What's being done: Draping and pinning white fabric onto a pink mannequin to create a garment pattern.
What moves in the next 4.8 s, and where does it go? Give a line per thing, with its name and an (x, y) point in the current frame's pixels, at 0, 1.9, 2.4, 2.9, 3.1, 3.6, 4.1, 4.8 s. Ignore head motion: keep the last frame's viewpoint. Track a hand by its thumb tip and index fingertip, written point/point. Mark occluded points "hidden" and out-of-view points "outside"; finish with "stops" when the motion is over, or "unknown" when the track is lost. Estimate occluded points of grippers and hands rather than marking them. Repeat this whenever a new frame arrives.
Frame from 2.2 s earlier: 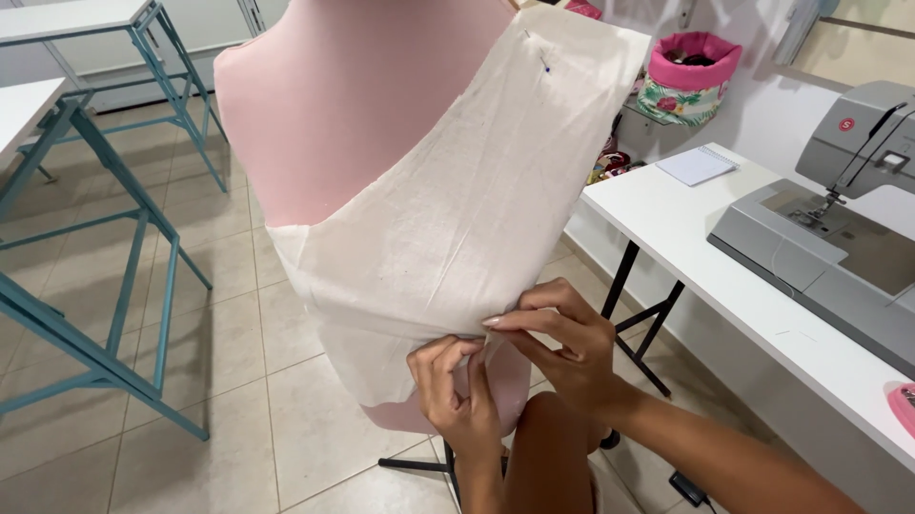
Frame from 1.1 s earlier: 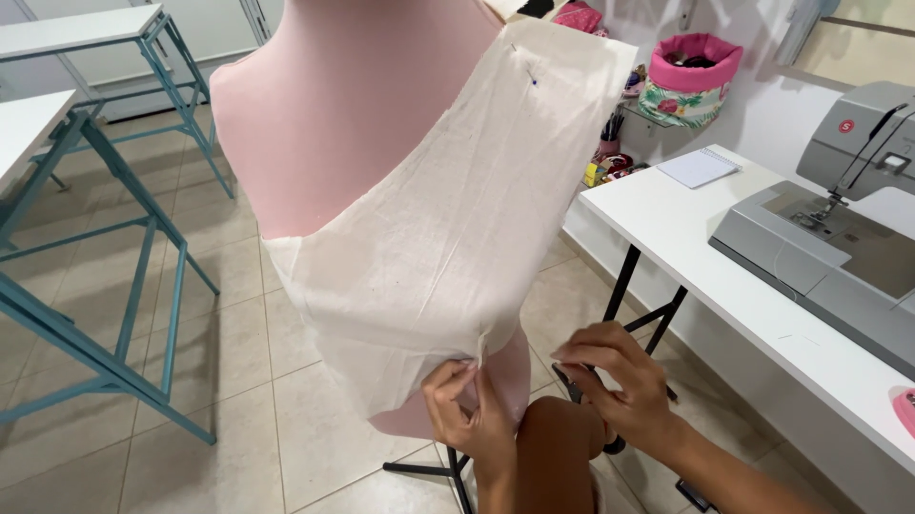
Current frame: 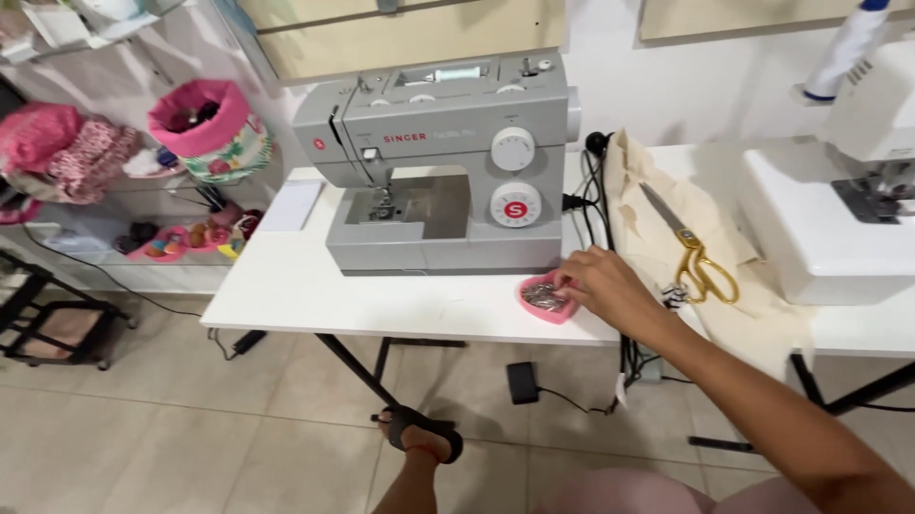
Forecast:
sewing pin: hidden (542, 270) (485, 406) outside outside outside outside outside
right hand: (559, 295)/(562, 290) (548, 274)/(545, 269) (481, 452)/(466, 431) outside outside outside outside outside

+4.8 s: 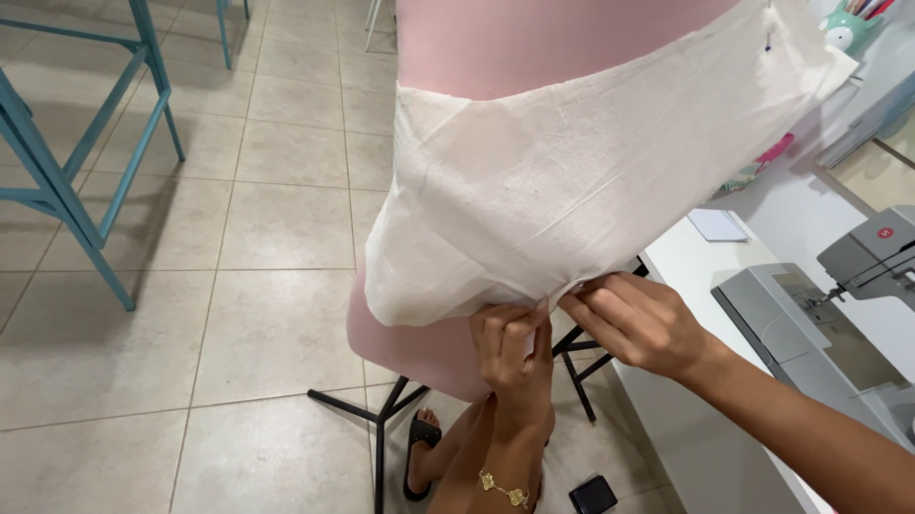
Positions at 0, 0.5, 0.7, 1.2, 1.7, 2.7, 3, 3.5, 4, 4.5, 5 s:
white draping fabric: (558, 178) (547, 185) (542, 188) (530, 205) (530, 204) (473, 198) (469, 202) (489, 209) stops
pink mannequin: (522, 136) (522, 136) (522, 136) (522, 136) (522, 136) (507, 131) (502, 137) (519, 149) (541, 155) stops
left hand: (543, 298)/(543, 310) (534, 302)/(537, 302) (532, 306)/(533, 301) (530, 308)/(537, 304) (527, 313)/(537, 308) (369, 264)/(377, 253) (379, 288)/(357, 256) (442, 348)/(385, 312) (521, 300)/(487, 288) (513, 285)/(504, 288) (378, 381)/(382, 375)
right hand: (575, 288)/(564, 292) (575, 295)/(565, 299) (585, 307)/(572, 300) (575, 299)/(575, 293) (582, 309)/(577, 298) (571, 295)/(552, 260) (557, 284)/(545, 257) (549, 269)/(541, 247) (478, 360)/(455, 340) (460, 348)/(444, 346) (466, 359)/(439, 349)

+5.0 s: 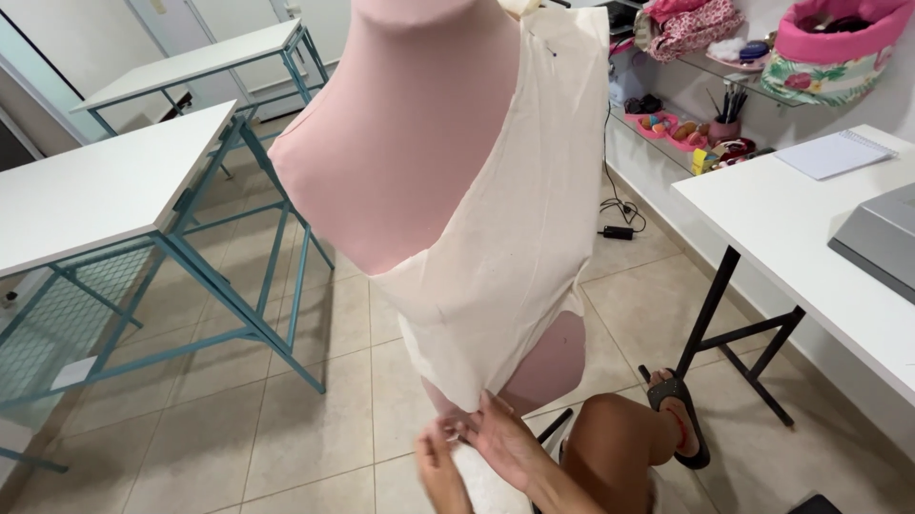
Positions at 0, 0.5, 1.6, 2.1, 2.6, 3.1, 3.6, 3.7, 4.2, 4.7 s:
white draping fabric: (508, 246) (517, 236) (525, 243) (519, 246) (505, 253) (497, 248) (483, 250) stops
left hand: (430, 425)/(440, 418) (478, 388)/(479, 350) (469, 388)/(474, 374) (468, 349)/(452, 349) (463, 365)/(468, 371) (477, 391)/(473, 391) (563, 443)/(552, 437) unknown
right hand: (483, 394)/(465, 389) (507, 413)/(489, 402) (444, 330)/(473, 345) (449, 341)/(461, 347) (462, 378)/(438, 394) (569, 457)/(558, 438) (581, 412)/(588, 422) (586, 406)/(589, 425) (599, 390)/(594, 421) (593, 390)/(590, 419)

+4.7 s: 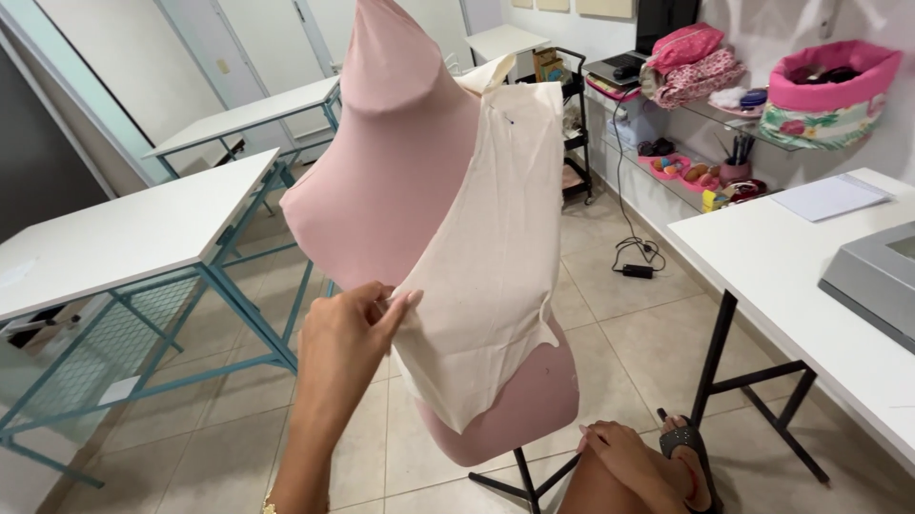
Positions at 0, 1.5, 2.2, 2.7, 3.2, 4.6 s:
left hand: (416, 296)/(391, 324) (396, 302)/(384, 291) (387, 299)/(383, 284) (386, 293)/(375, 280) stops

